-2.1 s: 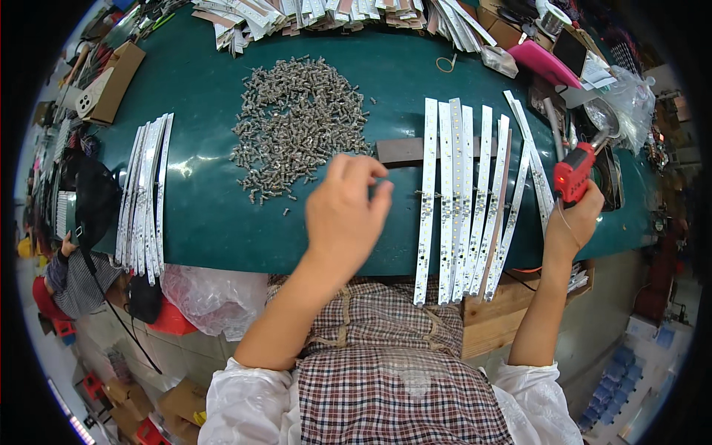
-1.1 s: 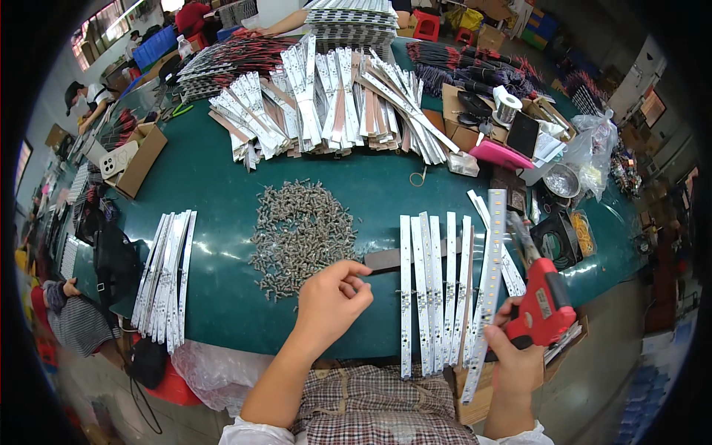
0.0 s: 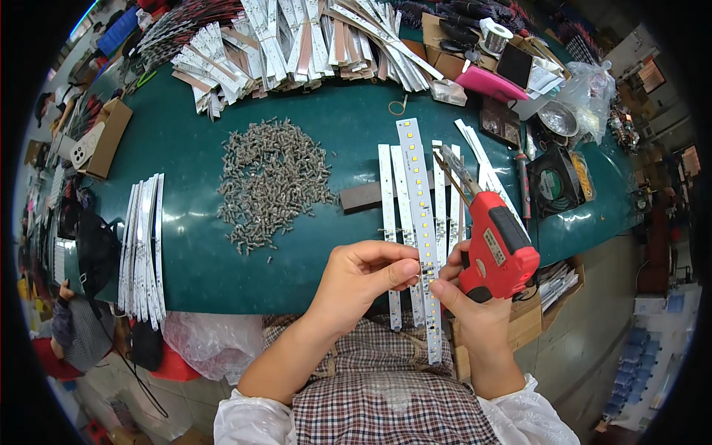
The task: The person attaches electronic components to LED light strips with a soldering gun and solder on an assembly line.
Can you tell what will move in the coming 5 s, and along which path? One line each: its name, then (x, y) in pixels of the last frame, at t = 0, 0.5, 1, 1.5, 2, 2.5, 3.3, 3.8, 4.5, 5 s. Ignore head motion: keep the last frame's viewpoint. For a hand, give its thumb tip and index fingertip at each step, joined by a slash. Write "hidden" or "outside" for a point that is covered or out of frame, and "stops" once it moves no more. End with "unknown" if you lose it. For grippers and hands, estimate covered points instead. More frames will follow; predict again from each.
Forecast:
red soldering gun: (497, 241) (490, 251) (513, 268) (466, 298) (452, 293) (449, 300) (449, 299) (560, 263) (517, 171) (600, 212)
white LED strip: (424, 236) (411, 247) (363, 238) (361, 238) (359, 238) (359, 237) (359, 237) (360, 237) (371, 238) (371, 238)
white LED strip: hidden hidden hidden hidden hidden hidden hidden hidden (490, 172) (573, 179)
left hand: (412, 263)/(415, 255) (409, 263)/(405, 259) (359, 232)/(355, 233) (357, 234)/(356, 223) stops
right hand: (434, 283)/(458, 250) (427, 289)/(451, 252) (460, 295)/(475, 265) (433, 326)/(439, 302) (423, 318)/(427, 317) (418, 327)/(423, 314) (421, 322)/(424, 319) (515, 272)/(526, 255) (517, 199)/(530, 179) (563, 212)/(582, 204)

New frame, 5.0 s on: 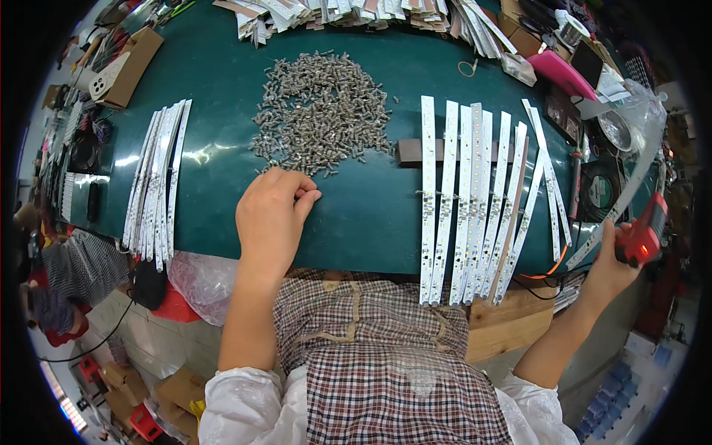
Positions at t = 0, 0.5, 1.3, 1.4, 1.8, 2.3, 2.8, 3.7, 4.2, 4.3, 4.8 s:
red soldering gun: (643, 236) (645, 278) (579, 258) (578, 256) (565, 252) (547, 249) (542, 245) (528, 253) (545, 279) (537, 288) (489, 284)
white LED strip: (626, 195) (620, 236) (536, 229) (534, 228) (510, 230) (479, 221) (477, 222) (461, 224) (402, 201) stops
left hand: (312, 195)/(306, 189) (316, 194)/(307, 191) (338, 183)/(330, 179) (342, 185)/(334, 180) (445, 234)/(449, 220) (462, 248)/(457, 225) (460, 247)/(457, 227) (449, 245)/(448, 231) (390, 192)/(387, 181) (393, 192)/(388, 177) (390, 194)/(399, 182)
right hand: (611, 223)/(628, 221) (590, 269)/(622, 253) (519, 276)/(555, 246) (516, 276)/(551, 245) (492, 283)/(528, 244) (476, 282)/(505, 246) (471, 282)/(502, 245) (461, 282)/(491, 247) (486, 296)/(511, 263) (481, 306)/(502, 273) (452, 307)/(459, 293)

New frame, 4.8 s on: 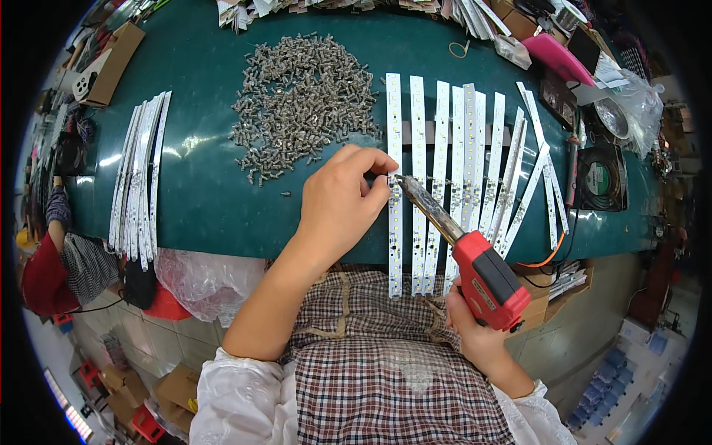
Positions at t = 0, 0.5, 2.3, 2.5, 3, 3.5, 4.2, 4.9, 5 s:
red soldering gun: (485, 275) (481, 271) (480, 276) (479, 275) (604, 273) (557, 159) (622, 198) (672, 316) (665, 312)
white LED strip: (395, 186) (393, 186) hidden hidden (394, 184) (397, 185) (414, 187) (433, 186) (433, 186)
white LED strip: hidden hidden hidden hidden hidden (541, 143) (596, 159) (663, 263) (647, 244)
right hand: (446, 299)/(454, 284) (446, 293)/(449, 291) (443, 295)/(447, 292) (441, 299)/(443, 285) (555, 269)/(567, 254) (549, 185)/(571, 172) (587, 187)/(607, 188) (643, 297)/(668, 286) (624, 298)/(657, 281)

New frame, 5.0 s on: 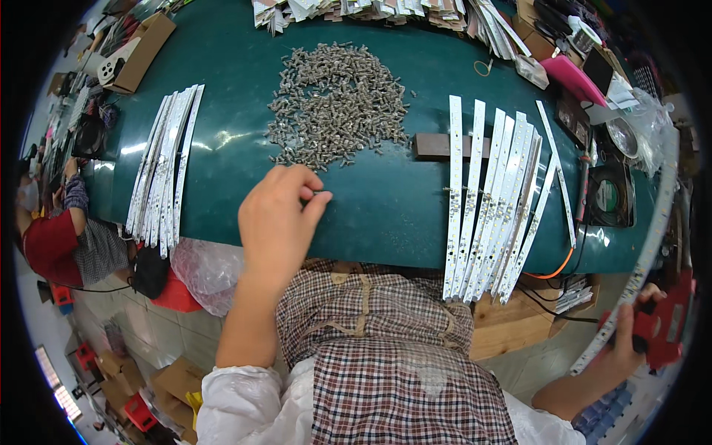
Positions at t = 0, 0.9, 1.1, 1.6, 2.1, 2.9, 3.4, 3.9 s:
red soldering gun: (665, 317) (569, 257) (555, 256) (546, 254) (540, 259) (561, 294) (510, 289) (500, 283)
white LED strip: (649, 254) (503, 208) (485, 206) (478, 210) (475, 219) (429, 192) stops
left hand: (326, 196)/(317, 190) (457, 226)/(460, 213) (463, 227)/(466, 219) (460, 222)/(466, 224) (462, 228)/(461, 226) (423, 184)/(418, 190) (419, 190)/(424, 177) (416, 189)/(427, 176)
right hand: (626, 305)/(658, 289) (495, 274)/(534, 245) (484, 272)/(518, 244) (475, 272)/(506, 246) (461, 283)/(497, 246) (494, 303)/(519, 274) (470, 308)/(481, 283) (466, 298)/(468, 300)

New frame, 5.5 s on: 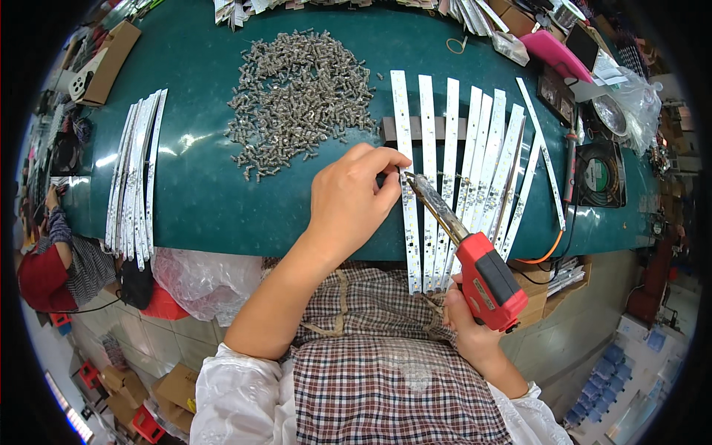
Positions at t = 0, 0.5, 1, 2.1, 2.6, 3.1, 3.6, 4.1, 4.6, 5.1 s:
red soldering gun: (485, 276) (485, 275) (612, 214) (642, 225) (638, 280) (609, 272) (549, 236) (534, 236) stops
white LED strip: (545, 152) (545, 152) (545, 152) (613, 178) (613, 214) (561, 225) (464, 197) (454, 200) (463, 202) (462, 203)
left hand: (390, 177)/(401, 162) (391, 177)/(402, 162) (386, 178)/(396, 166) (353, 156)/(355, 144) (339, 147)/(341, 140) (333, 134)/(330, 130) (432, 213)/(433, 202) (441, 230)/(434, 206) (444, 235)/(433, 209) (441, 236)/(432, 211)
right hand: (448, 292)/(453, 284) (448, 295)/(449, 292) (583, 218)/(606, 208) (601, 208)/(622, 205) (581, 273)/(618, 255) (543, 282)/(582, 253) (466, 270)/(505, 228) (453, 271)/(489, 228) (454, 269)/(486, 232) (452, 270)/(486, 233)

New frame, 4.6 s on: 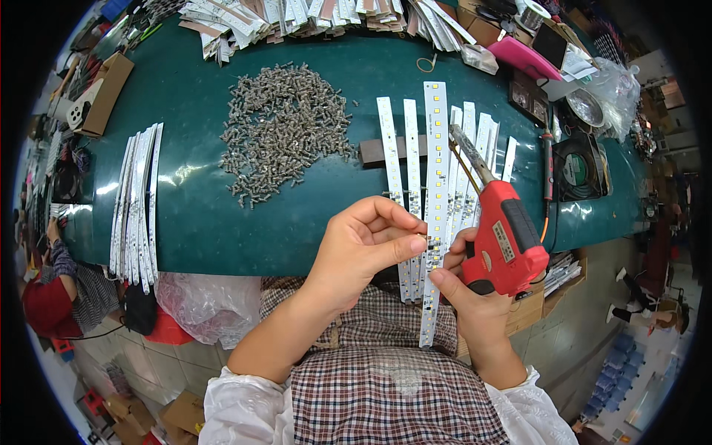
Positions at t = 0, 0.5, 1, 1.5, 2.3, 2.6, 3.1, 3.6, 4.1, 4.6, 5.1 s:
red soldering gun: (506, 235) (505, 234) (500, 254) (503, 252) (530, 281) (518, 286) (470, 281) stops
white LED strip: (436, 211) (435, 212) (430, 215) (427, 216) (369, 197) (375, 201) stops
left hand: (420, 243)/(409, 220) (418, 243)/(407, 222) (419, 247)/(405, 226) (417, 246)/(407, 227) (363, 197)/(362, 196) (362, 198)/(357, 187) (362, 202)/(367, 184) stops
right hand: (434, 274)/(462, 237) (432, 275)/(461, 238) (432, 275)/(456, 240) (427, 283)/(455, 246) (448, 298)/(474, 267) (467, 308)/(483, 269) (435, 305)/(440, 284) (429, 303)/(431, 289) stops

